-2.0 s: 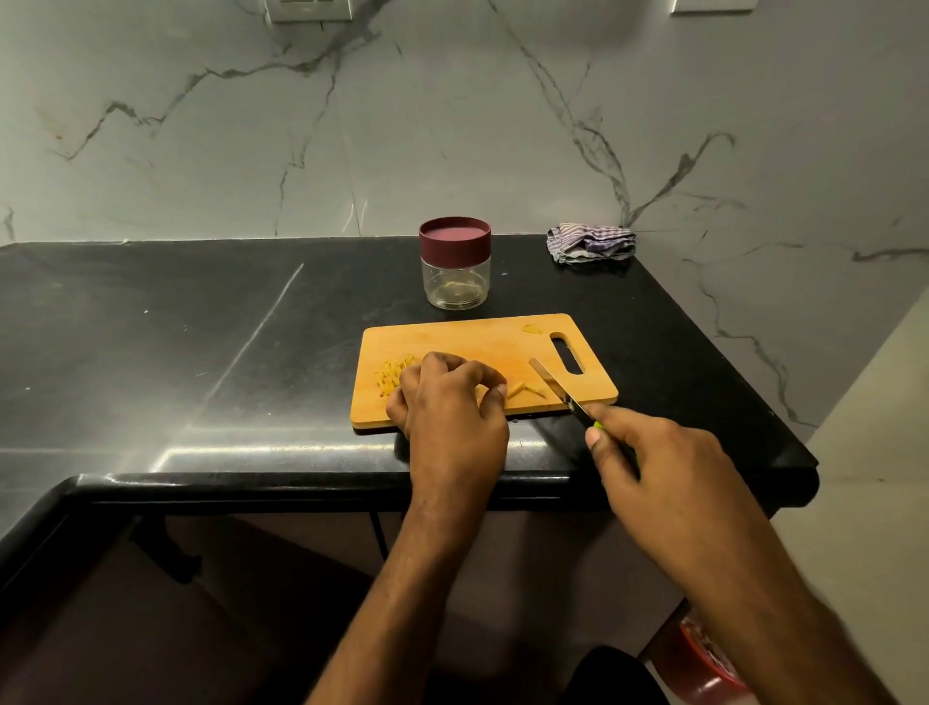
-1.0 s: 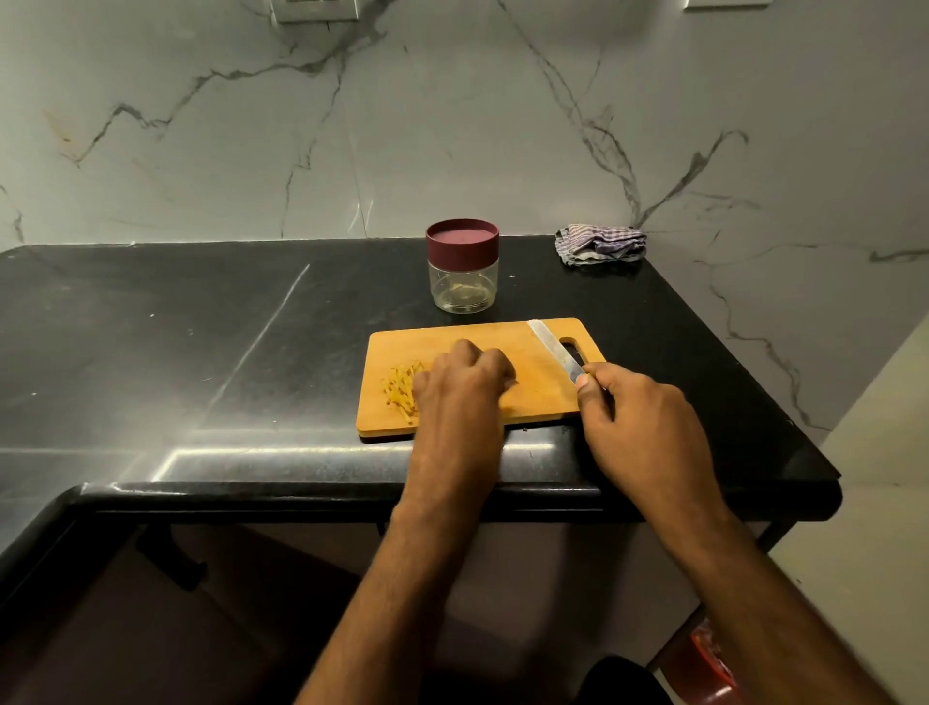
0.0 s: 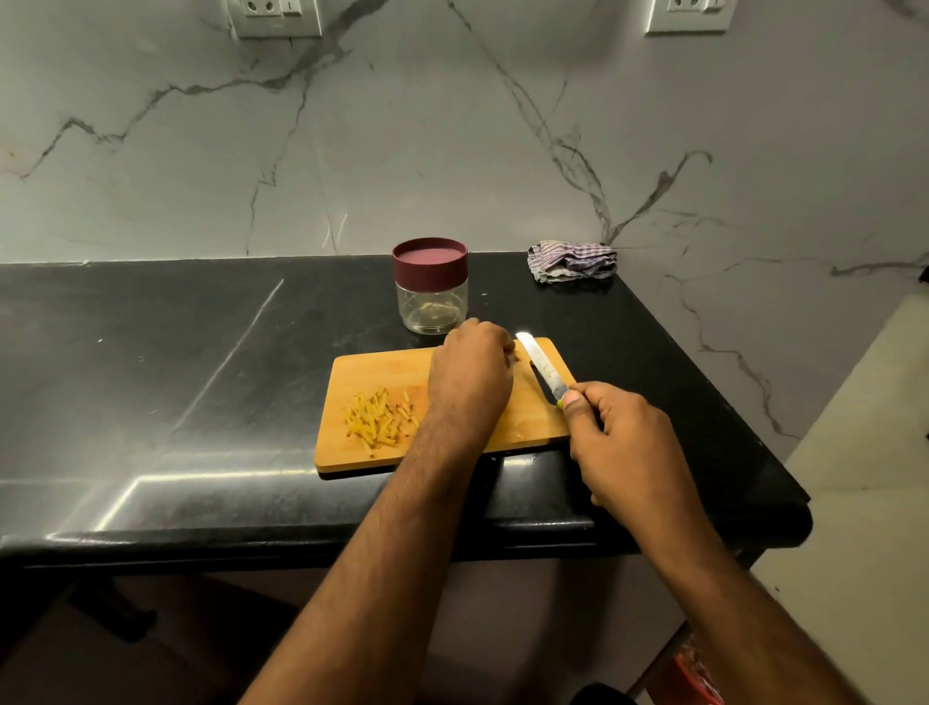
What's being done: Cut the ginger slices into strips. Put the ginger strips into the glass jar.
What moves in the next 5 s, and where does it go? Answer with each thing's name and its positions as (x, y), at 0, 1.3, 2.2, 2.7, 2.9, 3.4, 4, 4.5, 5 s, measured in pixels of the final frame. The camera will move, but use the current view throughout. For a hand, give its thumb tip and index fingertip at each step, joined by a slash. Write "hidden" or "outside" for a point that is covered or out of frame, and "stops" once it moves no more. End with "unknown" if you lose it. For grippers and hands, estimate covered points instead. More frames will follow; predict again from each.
knife with green handle: (560, 395) (526, 391) (492, 395) (498, 402) (492, 405) (502, 412) stops
clear glass jar: (433, 307) (433, 307) (433, 307) (433, 307) (433, 307) (433, 307) (433, 307) (423, 305) (397, 263)
pile of ginger strips: (380, 419) (380, 419) (398, 406) (404, 407) (410, 404) (387, 409) stops
left hand: (505, 353)/(508, 340) (479, 375)/(473, 349) (422, 416)/(399, 367) (448, 407)/(417, 361) (448, 404)/(416, 365) (404, 347)/(405, 342) (412, 291)/(377, 254) (447, 307)/(398, 254) (421, 300)/(399, 215)
right hand: (571, 388)/(560, 393) (531, 419)/(534, 372) (493, 407)/(487, 365) (491, 405)/(497, 370) (490, 405)/(496, 375) (491, 357)/(499, 350) (445, 240)/(446, 223) (426, 271)/(426, 252) (402, 259)/(459, 200)

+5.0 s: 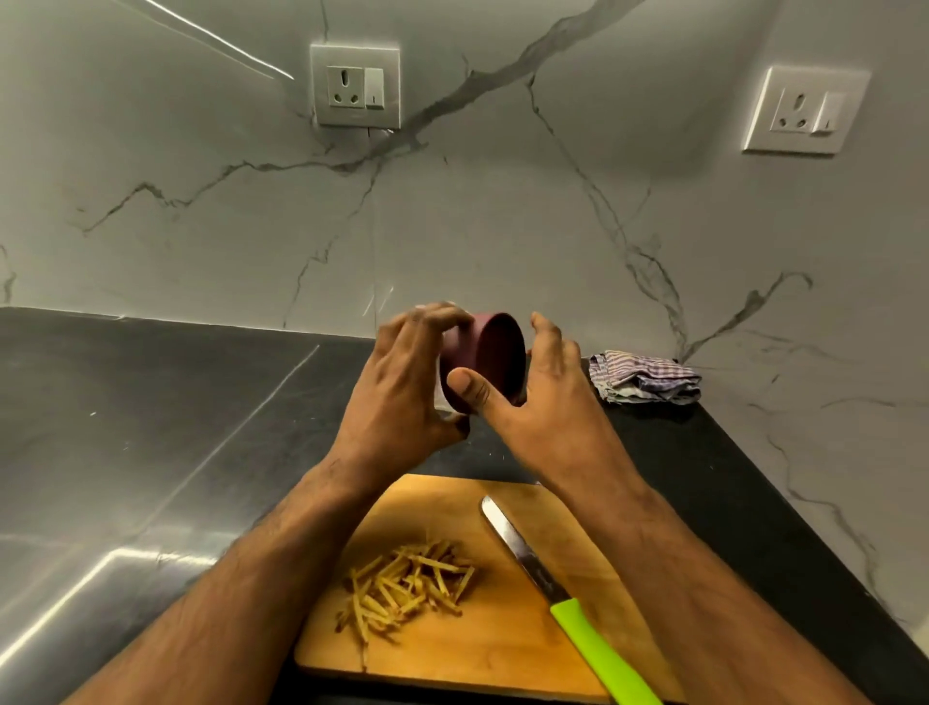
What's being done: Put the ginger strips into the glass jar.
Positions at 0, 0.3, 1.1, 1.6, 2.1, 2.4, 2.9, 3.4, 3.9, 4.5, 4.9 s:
clear glass jar: (447, 372) (438, 378) (448, 396) (444, 403) (446, 383) (444, 388) (392, 390) (326, 433) (359, 423) (368, 418) (371, 419)
maroon jar lid: (486, 359) (482, 368) (491, 392) (473, 404) (528, 391) (514, 427) (484, 541) stops
pile of ginger strips: (405, 586) (405, 586) (405, 586) (405, 586) (405, 586) (405, 586) (405, 586) (387, 640) outside outside (369, 691)
left hand: (469, 419)/(458, 318) (469, 434)/(453, 320) (476, 437)/(472, 330) (476, 442)/(471, 335) (468, 428)/(434, 336) (467, 429)/(428, 345) (436, 426)/(373, 348) (372, 469)/(299, 381) (400, 475)/(321, 364) (405, 468)/(328, 360) (412, 478)/(335, 360)
right hand: (458, 376)/(532, 308) (460, 405)/(504, 307) (468, 378)/(518, 348) (503, 445)/(437, 375) (502, 418)/(536, 350) (511, 455)/(536, 429) (417, 479)/(415, 464) (343, 637)/(304, 620) (453, 510)/(418, 519) (345, 635)/(324, 620) (416, 595)/(369, 559)

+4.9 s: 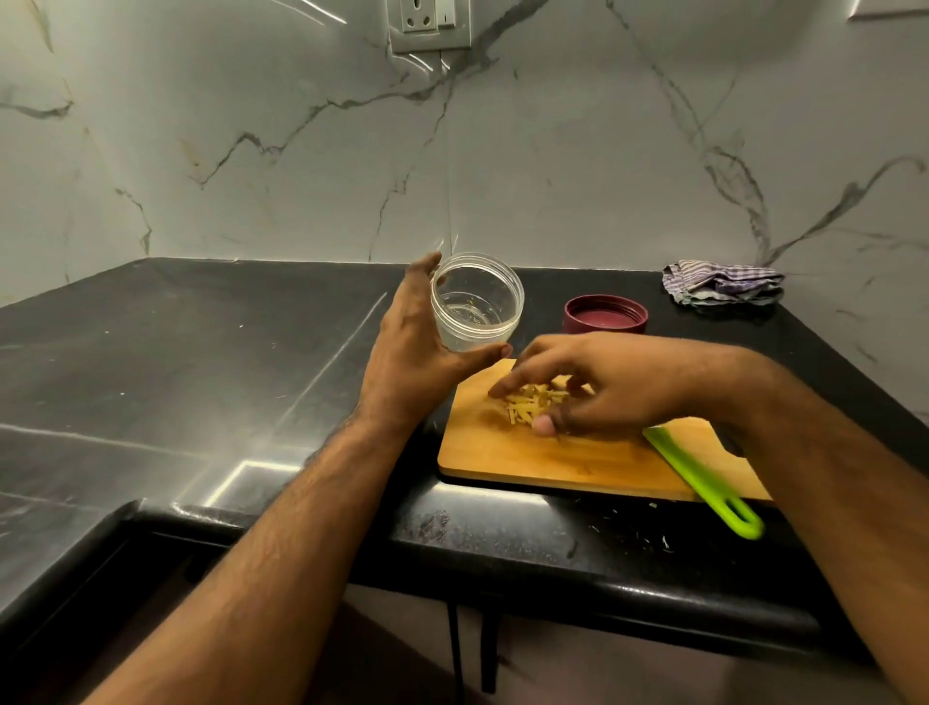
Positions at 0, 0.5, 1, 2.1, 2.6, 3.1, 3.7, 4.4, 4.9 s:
clear glass jar: (475, 304) (482, 298) (511, 317) (483, 304) (494, 305) (517, 320) (484, 306) stops
pile of ginger strips: (534, 403) (548, 353) (525, 348) (486, 345) (491, 346) (522, 345) (489, 344) stops
left hand: (513, 348)/(441, 255) (523, 346)/(456, 252) (543, 373)/(499, 262) (517, 347)/(448, 256) (522, 351)/(461, 256) (538, 374)/(498, 263) (514, 349)/(455, 263) stops
right hand: (528, 423)/(487, 400) (524, 370)/(501, 360) (523, 327)/(493, 315) (549, 387)/(514, 355) (529, 410)/(507, 407) (532, 309)/(500, 286) (516, 408)/(492, 388) (538, 452)/(494, 427) (580, 443)/(541, 420)

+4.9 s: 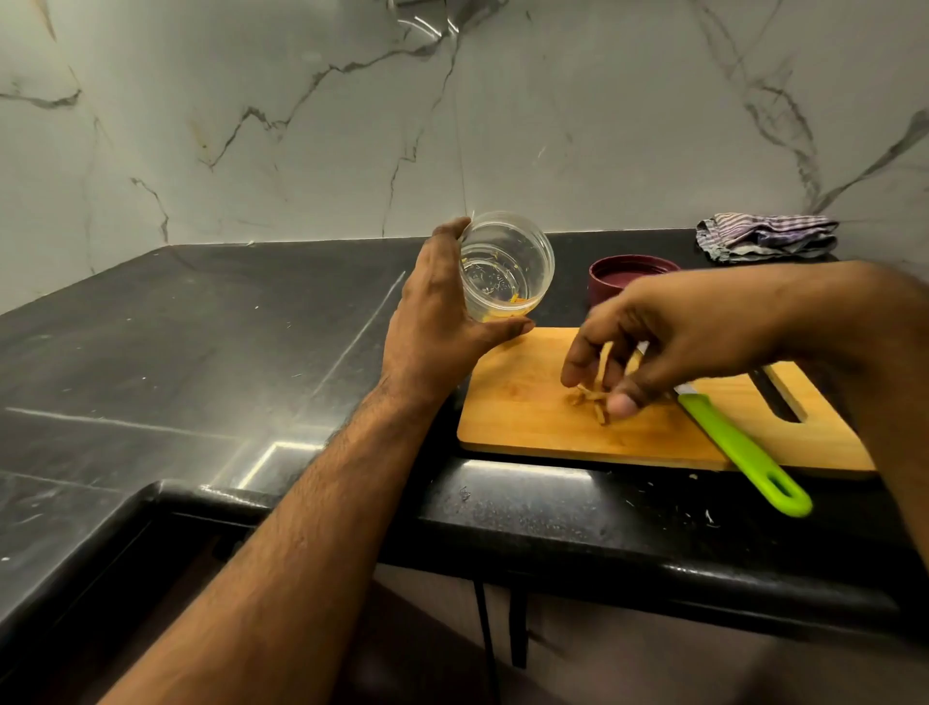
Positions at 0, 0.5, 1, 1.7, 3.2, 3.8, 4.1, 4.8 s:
clear glass jar: (504, 269) (504, 269) (534, 274) (510, 268) (513, 267) (533, 279) (519, 274) (531, 273)
pile of ginger strips: (507, 310) (508, 309) (538, 312) (512, 312) (514, 310) (532, 316) (515, 317) (531, 311)
left hand: (535, 318)/(468, 226) (535, 314)/(468, 223) (557, 336)/(504, 221) (544, 316)/(478, 225) (546, 317)/(479, 224) (554, 337)/(502, 225) (550, 328)/(494, 226) (554, 334)/(502, 220)
right hand: (610, 411)/(566, 389) (555, 396)/(541, 397) (566, 261)/(552, 249) (546, 374)/(535, 377) (552, 422)/(536, 422) (573, 246)/(552, 237) (558, 315)/(536, 306) (556, 234)/(568, 238)

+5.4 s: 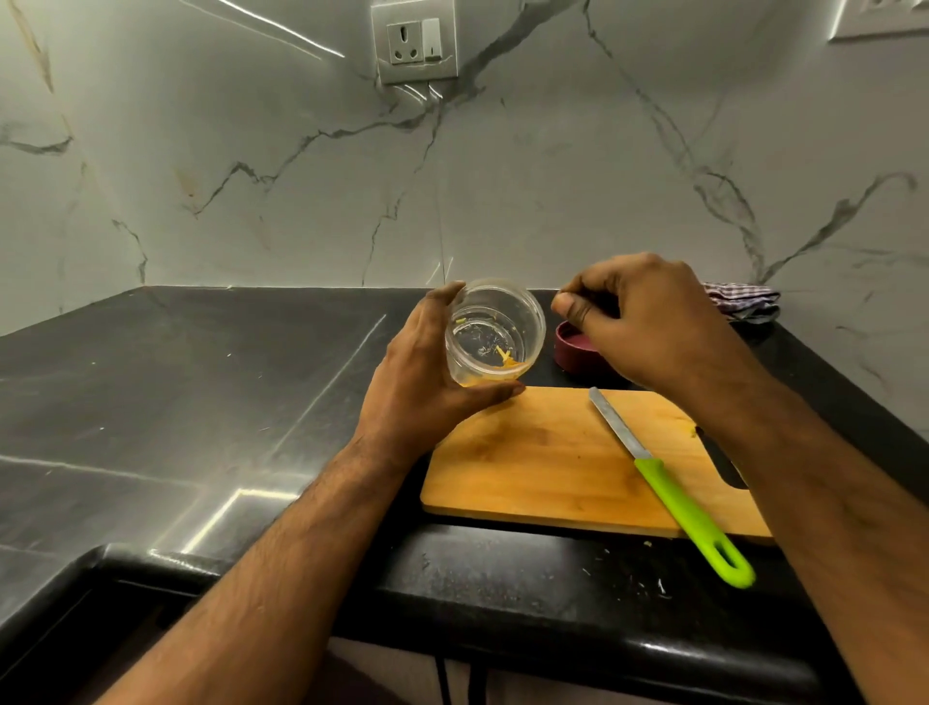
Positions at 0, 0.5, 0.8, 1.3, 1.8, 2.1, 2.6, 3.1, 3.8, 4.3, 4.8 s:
clear glass jar: (492, 334) (485, 294) (508, 286) (521, 298) (515, 301) (521, 302) (541, 312) (560, 337) (565, 319) stops
maroon jar lid: (584, 349) (584, 349) (584, 349) (589, 341) (607, 301) (606, 295) (608, 273) (592, 301) (592, 244) (581, 258) (580, 240)
pile of ginger strips: (496, 372) (497, 325) (519, 313) (530, 328) (524, 330) (532, 331) (546, 344) (568, 359) (555, 353) stops
left hand: (527, 385)/(467, 286) (529, 323)/(457, 265) (543, 317)/(485, 259) (551, 333)/(502, 263) (546, 332)/(492, 263) (549, 337)/(503, 264) (569, 355)/(532, 263) (594, 368)/(558, 233) (556, 268)/(592, 292) (566, 282)/(570, 287) (541, 268)/(581, 278)
right hand: (559, 296)/(557, 294) (620, 289)/(618, 295) (620, 305)/(616, 304) (590, 353)/(595, 336) (600, 279)/(610, 286) (627, 258)/(619, 272) (634, 236)/(613, 251) (611, 245)/(596, 270) (606, 240)/(577, 239) (584, 254)/(581, 241) (608, 233)/(586, 215)

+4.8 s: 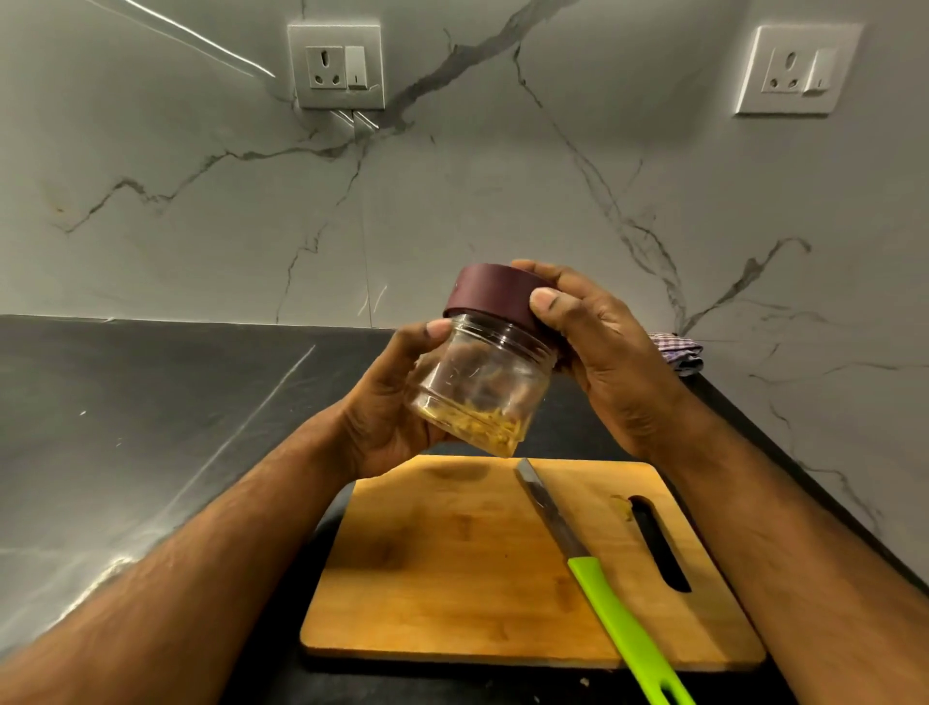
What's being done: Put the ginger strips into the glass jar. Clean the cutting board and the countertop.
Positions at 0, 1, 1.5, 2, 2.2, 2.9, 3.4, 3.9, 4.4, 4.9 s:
knife with green handle: (588, 573) (588, 573) (588, 573) (588, 573) (588, 573) (588, 573) (588, 573) (583, 574) outside outside
wooden cutting board: (523, 555) (523, 555) (523, 555) (523, 555) (523, 555) (523, 555) (523, 555) (487, 558) outside outside
clear glass jar: (485, 382) (440, 374) (474, 375) (511, 398) (475, 372) (477, 399) (490, 406) stops
maroon jar lid: (505, 302) (457, 329) (522, 373) (527, 357) (494, 323) (477, 344) (491, 351) stops
pile of ginger strips: (473, 423) (445, 407) (470, 397) (512, 408) (507, 410) (491, 414) (508, 414) stops
left hand: (460, 336)/(509, 337) (472, 372)/(401, 300) (511, 426)/(489, 290) (544, 425)/(513, 308) (522, 384)/(473, 303) (492, 401)/(422, 320) (404, 487)/(344, 450) (427, 654)/(311, 580) outside outside
right hand: (536, 295)/(514, 270) (559, 281)/(539, 304) (512, 324)/(495, 304) (507, 294)/(523, 303) (474, 350)/(500, 283) (489, 372)/(486, 314) (614, 553)/(582, 529) (576, 618)/(595, 540) outside/(768, 684) outside

